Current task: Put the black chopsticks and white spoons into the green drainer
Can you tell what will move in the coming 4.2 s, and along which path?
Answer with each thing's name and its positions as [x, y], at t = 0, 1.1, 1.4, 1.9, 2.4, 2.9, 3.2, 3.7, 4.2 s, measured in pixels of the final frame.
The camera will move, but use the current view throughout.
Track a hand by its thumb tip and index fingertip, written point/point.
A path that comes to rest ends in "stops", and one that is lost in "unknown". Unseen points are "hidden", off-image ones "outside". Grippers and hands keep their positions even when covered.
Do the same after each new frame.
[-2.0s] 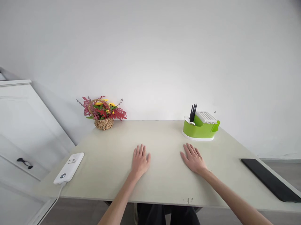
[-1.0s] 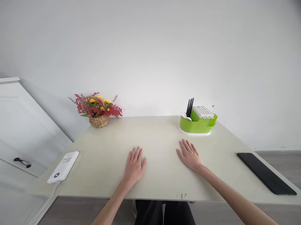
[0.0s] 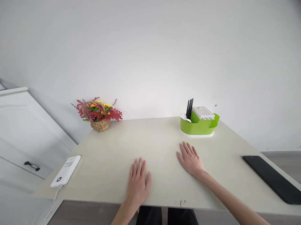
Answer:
green utensil drainer: [199, 124] [199, 124] [199, 124] [199, 124] [198, 126] [184, 129] [173, 133] [161, 139] [161, 138]
bunch of black chopsticks: [189, 110] [189, 110] [189, 110] [189, 111] [188, 112] [173, 115] [161, 119] [147, 125] [147, 124]
bunch of white spoons: [185, 118] [185, 118] [185, 118] [185, 118] [184, 120] [168, 122] [157, 126] [142, 132] [143, 133]
left hand: [149, 175]/[146, 161] [149, 174]/[146, 160] [149, 174]/[146, 159] [148, 173]/[146, 159] [148, 174]/[146, 159] [148, 175]/[145, 160] [147, 175]/[145, 161] [148, 177]/[146, 162] [129, 145]/[131, 140]
right hand: [178, 154]/[181, 145] [178, 153]/[181, 144] [179, 153]/[181, 144] [201, 133]/[212, 124] [202, 138]/[206, 129] [188, 141]/[189, 131] [178, 146]/[178, 136] [168, 155]/[170, 140] [183, 155]/[187, 144]

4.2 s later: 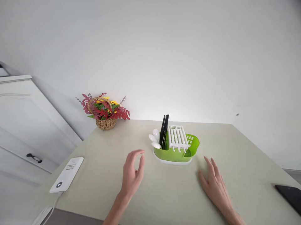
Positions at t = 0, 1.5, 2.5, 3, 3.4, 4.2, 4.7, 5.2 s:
bunch of black chopsticks: [164, 133] [147, 114] [111, 160] [113, 163] [113, 163] stops
left hand: [142, 157]/[144, 151] [134, 100]/[137, 104] [121, 139]/[121, 142] [120, 146]/[121, 145] [122, 147]/[121, 144] [160, 128]/[162, 130] [163, 134]/[163, 134] [167, 153]/[165, 138]
right hand: [201, 172]/[206, 158] [201, 171]/[203, 161] [201, 173]/[203, 164] stops

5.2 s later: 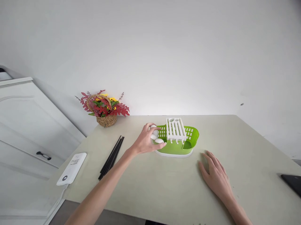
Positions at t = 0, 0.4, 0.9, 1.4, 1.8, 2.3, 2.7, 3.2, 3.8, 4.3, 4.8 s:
bunch of white spoons: [156, 136] [158, 134] [160, 131] [161, 128] [158, 125] [145, 114] [132, 135] [126, 153] [127, 155] [131, 155] [136, 155]
left hand: [164, 145]/[163, 130] [164, 138]/[164, 135] [165, 128]/[164, 131] [164, 121]/[162, 125] [160, 116]/[159, 118] [137, 102]/[137, 106] [132, 123]/[128, 126] [134, 141]/[129, 143] [136, 145]/[136, 144] [139, 145]/[138, 145] [142, 144]/[139, 145]

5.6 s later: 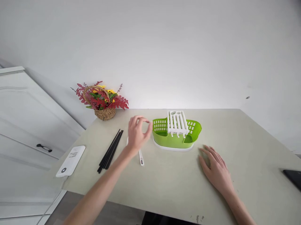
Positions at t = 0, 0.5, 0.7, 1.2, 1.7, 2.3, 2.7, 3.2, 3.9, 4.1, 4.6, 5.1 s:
green utensil drainer: [176, 133] [170, 125] [154, 120] [129, 117] [126, 118] stops
left hand: [151, 123]/[149, 124] [178, 125]/[180, 112] [158, 117]/[160, 107] [126, 112]/[129, 104] [149, 151]/[153, 149] [157, 178]/[156, 188] [157, 178]/[156, 187] [157, 177]/[156, 186] [152, 181]/[151, 191] [135, 184]/[135, 194] [107, 176]/[110, 183] [104, 169]/[101, 162]
right hand: [202, 158]/[201, 150] [202, 157]/[200, 150] [201, 158]/[200, 150] [201, 158]/[199, 150] [201, 158]/[199, 151] [199, 162]/[199, 151] [196, 176]/[198, 159] [196, 175]/[199, 159] [197, 176]/[199, 160] stops

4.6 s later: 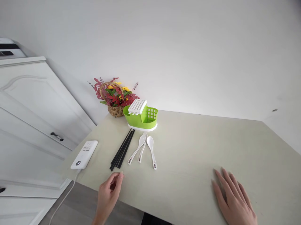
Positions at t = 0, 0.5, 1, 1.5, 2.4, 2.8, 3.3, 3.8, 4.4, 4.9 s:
bunch of black chopsticks: [122, 149] [122, 149] [124, 148] [124, 148] [124, 148] [121, 148] [118, 147] [117, 147] [112, 147] [152, 158]
left hand: [123, 175]/[124, 182] [119, 166]/[115, 159] [123, 155]/[118, 145] [122, 155]/[117, 145] [120, 156]/[118, 152] [116, 158]/[115, 154] [113, 159]/[113, 153] [111, 156]/[112, 149] [108, 156]/[110, 151] [149, 166]/[149, 167]

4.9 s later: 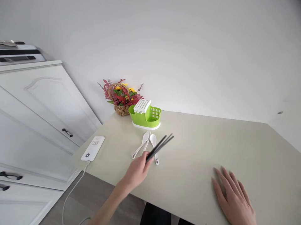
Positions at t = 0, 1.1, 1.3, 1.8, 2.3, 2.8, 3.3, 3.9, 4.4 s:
bunch of black chopsticks: [154, 151] [180, 160] [178, 165] stops
bunch of white spoons: [147, 144] [147, 144] [147, 144] [147, 144] [147, 142] [147, 142] [148, 143] [182, 152] [200, 164]
left hand: [151, 159]/[151, 160] [169, 175]/[175, 161] [172, 171]/[174, 160] [158, 149]/[154, 139] [150, 146]/[143, 138] [149, 145]/[144, 143] [149, 145]/[147, 147] [182, 158]/[178, 159] [202, 169]/[197, 170]

